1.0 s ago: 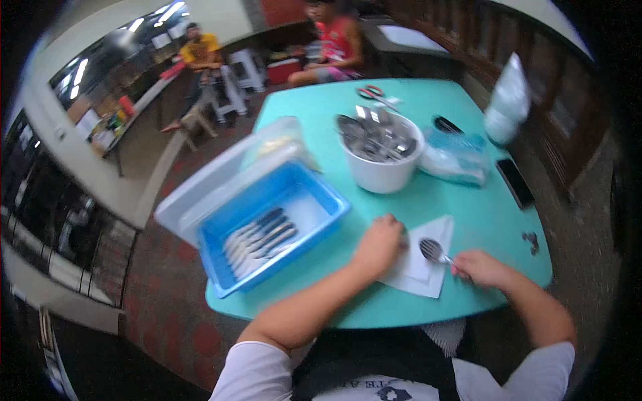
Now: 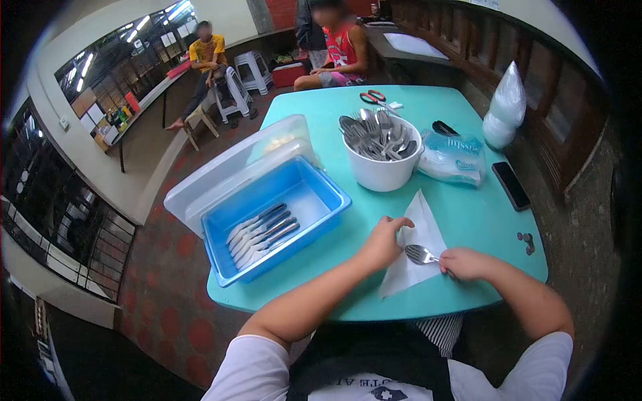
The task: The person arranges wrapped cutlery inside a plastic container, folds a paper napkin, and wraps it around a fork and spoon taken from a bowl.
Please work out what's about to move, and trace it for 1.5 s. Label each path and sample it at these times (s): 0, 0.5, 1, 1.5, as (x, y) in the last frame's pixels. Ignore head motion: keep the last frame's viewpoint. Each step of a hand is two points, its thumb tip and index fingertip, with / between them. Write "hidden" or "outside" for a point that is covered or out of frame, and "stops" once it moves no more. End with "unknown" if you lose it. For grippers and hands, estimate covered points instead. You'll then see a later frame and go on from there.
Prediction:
left hand: (398, 250)/(409, 226) (398, 247)/(410, 221) (402, 240)/(397, 197) (403, 236)/(405, 203)

